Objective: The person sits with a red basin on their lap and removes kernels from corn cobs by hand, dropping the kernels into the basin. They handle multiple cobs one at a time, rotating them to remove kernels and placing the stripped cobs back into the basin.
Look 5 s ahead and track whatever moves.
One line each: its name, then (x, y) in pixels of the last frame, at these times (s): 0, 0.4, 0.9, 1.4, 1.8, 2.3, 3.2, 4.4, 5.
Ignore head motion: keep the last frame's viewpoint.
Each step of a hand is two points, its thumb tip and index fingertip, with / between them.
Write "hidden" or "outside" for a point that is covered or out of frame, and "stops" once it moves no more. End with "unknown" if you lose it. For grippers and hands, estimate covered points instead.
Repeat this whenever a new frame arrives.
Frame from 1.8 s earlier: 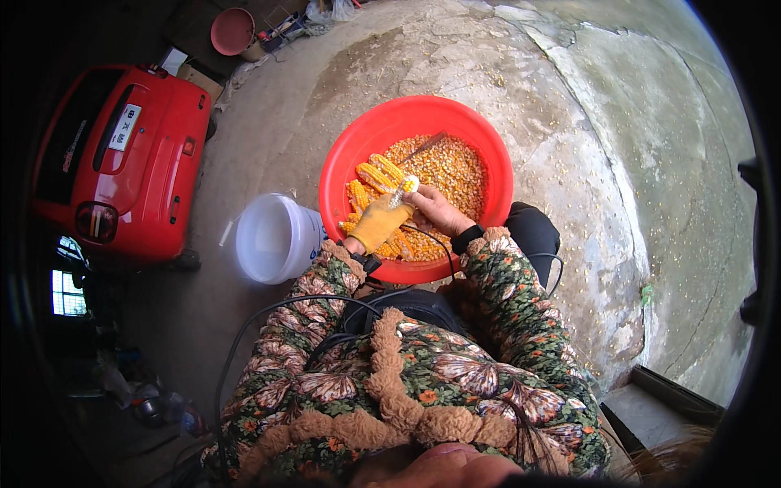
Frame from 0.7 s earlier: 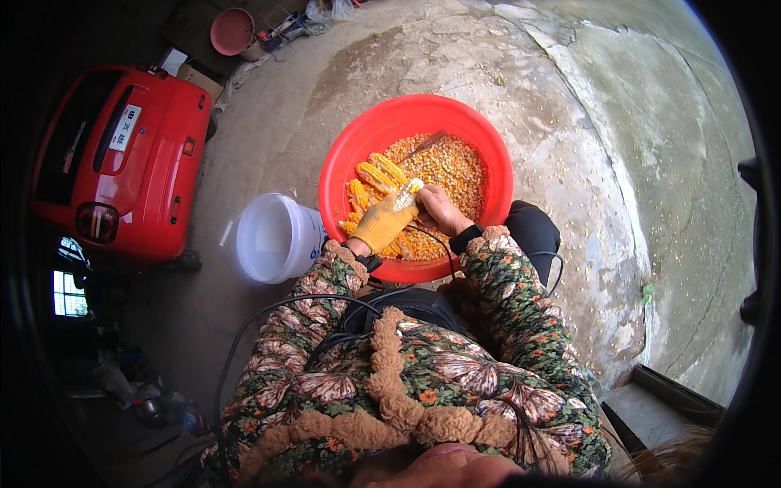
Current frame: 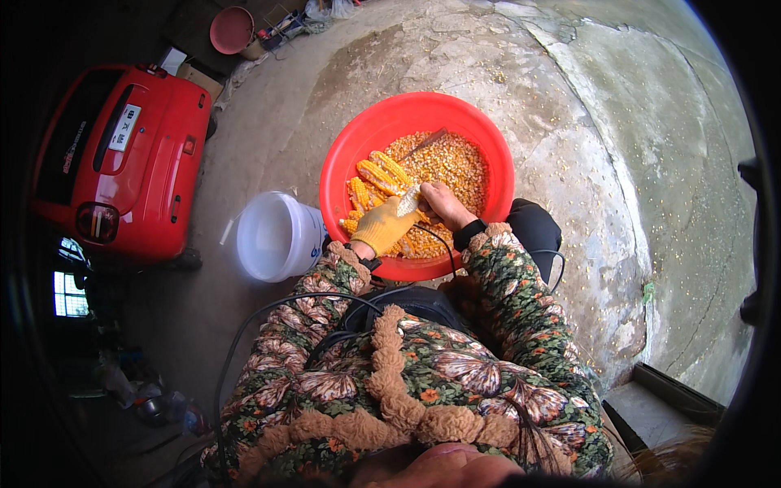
stripped white corn cob: (410, 195) (410, 190) (411, 194) (412, 190) (321, 169) (285, 234) hidden hidden hidden
large yellow corn cob: hidden hidden hidden hidden (420, 210) (420, 210) (421, 223) (422, 177) (420, 180)
left hand: (416, 214)/(403, 209) (413, 208)/(400, 202) (408, 212)/(406, 209) (417, 209)/(414, 201) (332, 182)/(326, 183) (279, 204)/(258, 201) (408, 235)/(403, 217) (413, 207)/(407, 186) (411, 206)/(406, 190)
right hand: (421, 187)/(423, 200) (422, 185)/(425, 195) (416, 183)/(422, 203) (423, 174)/(422, 189) (429, 187)/(430, 190) (428, 190)/(428, 196) (425, 187)/(426, 191) (434, 158)/(434, 164) (433, 160)/(429, 165)

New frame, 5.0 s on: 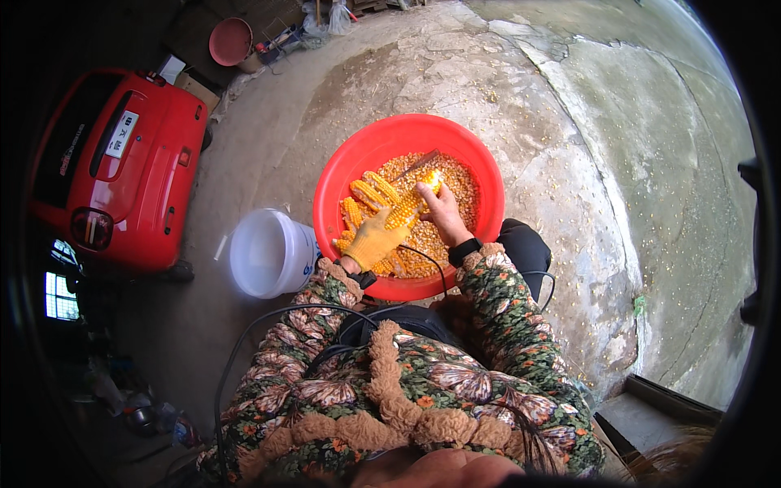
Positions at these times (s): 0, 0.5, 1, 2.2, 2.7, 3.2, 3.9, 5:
right hand: (425, 182)/(422, 187) (418, 187)/(419, 190) (419, 186)/(419, 198) (407, 196)/(414, 213) (410, 194)/(417, 216) (401, 203)/(411, 223) stops

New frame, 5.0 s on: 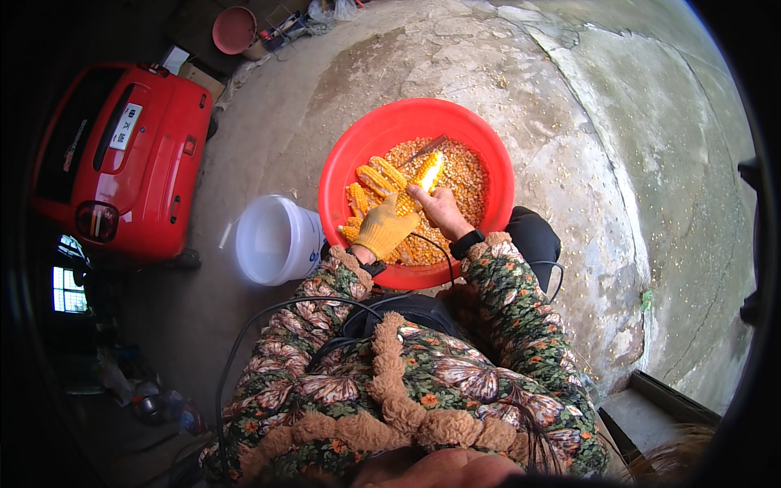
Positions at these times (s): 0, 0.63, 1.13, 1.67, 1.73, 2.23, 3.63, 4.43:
left hand: (414, 215)/(396, 195) (411, 214)/(395, 194) (409, 205)/(406, 196) (403, 211)/(412, 221) (404, 210)/(413, 220) (399, 205)/(411, 217) (405, 205)/(418, 209) (408, 234)/(388, 188)
right hand: (410, 188)/(420, 209) (414, 185)/(420, 204) (426, 177)/(417, 185) (424, 175)/(413, 174) (422, 176)/(413, 175) (415, 183)/(409, 173) (412, 184)/(408, 177) (407, 202)/(402, 172)

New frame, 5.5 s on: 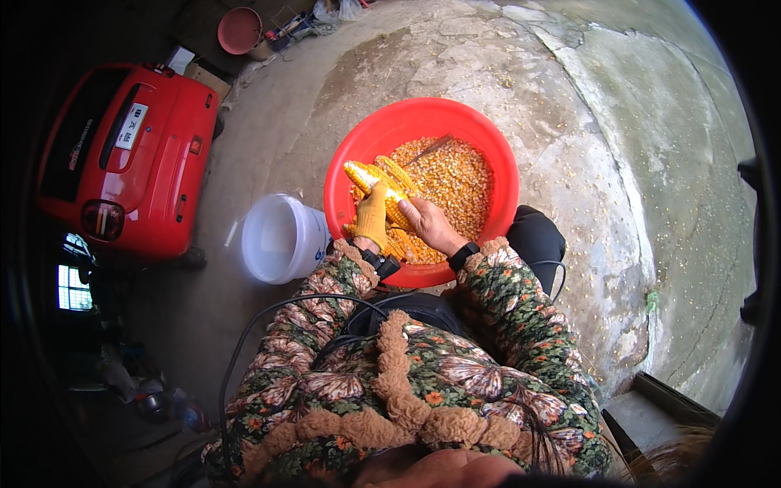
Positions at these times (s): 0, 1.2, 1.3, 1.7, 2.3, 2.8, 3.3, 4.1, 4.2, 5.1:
large yellow corn cob: (382, 193) (391, 199) (393, 202) (386, 195) (391, 201) (391, 203) (385, 202) (389, 200) (389, 200) (396, 204)
left hand: (379, 183)/(389, 187) (392, 187)/(395, 195) (393, 188)/(396, 195) (382, 184)/(391, 191) (385, 184)/(393, 195) (388, 186)/(396, 204) (376, 184)/(385, 194) (385, 184)/(393, 201) (385, 184)/(393, 202) (395, 188)/(402, 205)

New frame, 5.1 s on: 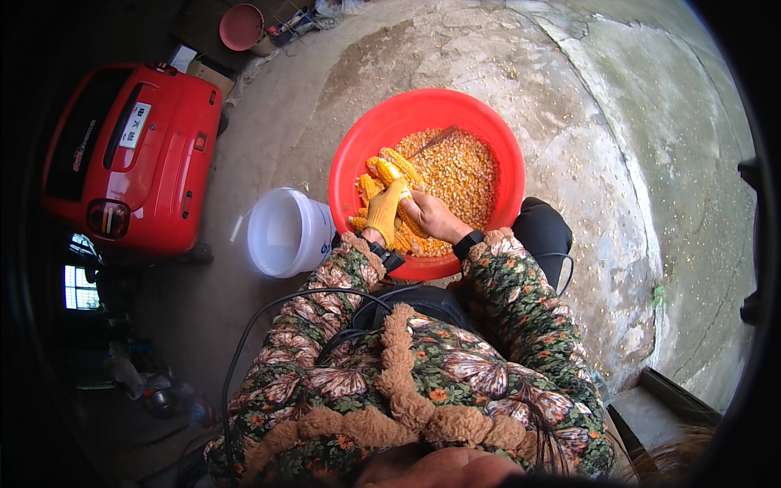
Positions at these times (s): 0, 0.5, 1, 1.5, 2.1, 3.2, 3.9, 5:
left hand: (399, 180)/(406, 196) (401, 184)/(405, 201) (394, 179)/(400, 199) (398, 179)/(398, 197) (400, 179)/(400, 199) (404, 198)/(406, 187) (411, 190)/(408, 188) (406, 182)/(404, 193)
right hand: (402, 200)/(403, 202) (407, 203)/(412, 212) (404, 199)/(411, 210) (408, 202)/(417, 211) (410, 193)/(419, 209) (412, 204)/(418, 202) stops

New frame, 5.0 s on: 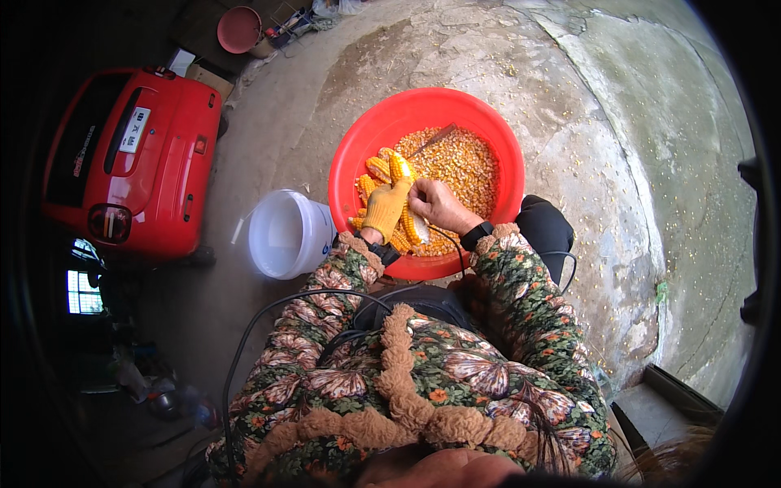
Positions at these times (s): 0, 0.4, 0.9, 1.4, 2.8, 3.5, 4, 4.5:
large yellow corn cob: (409, 200) (397, 191) (387, 181) (387, 186) (382, 185) (417, 205) (418, 209) (422, 216)
left hand: (405, 181)/(404, 192) (399, 183)/(387, 187) (377, 165)/(388, 179) (378, 168)/(384, 184) (371, 168)/(379, 179) (403, 186)/(417, 188) (420, 184)/(419, 180) (418, 198)/(416, 178)
right hand: (411, 202)/(417, 202) (402, 208)/(408, 213) (401, 199)/(411, 178) (411, 190)/(416, 203) (414, 209)/(415, 203) (428, 167)/(414, 159) (422, 169)/(411, 174) (426, 169)/(416, 173)

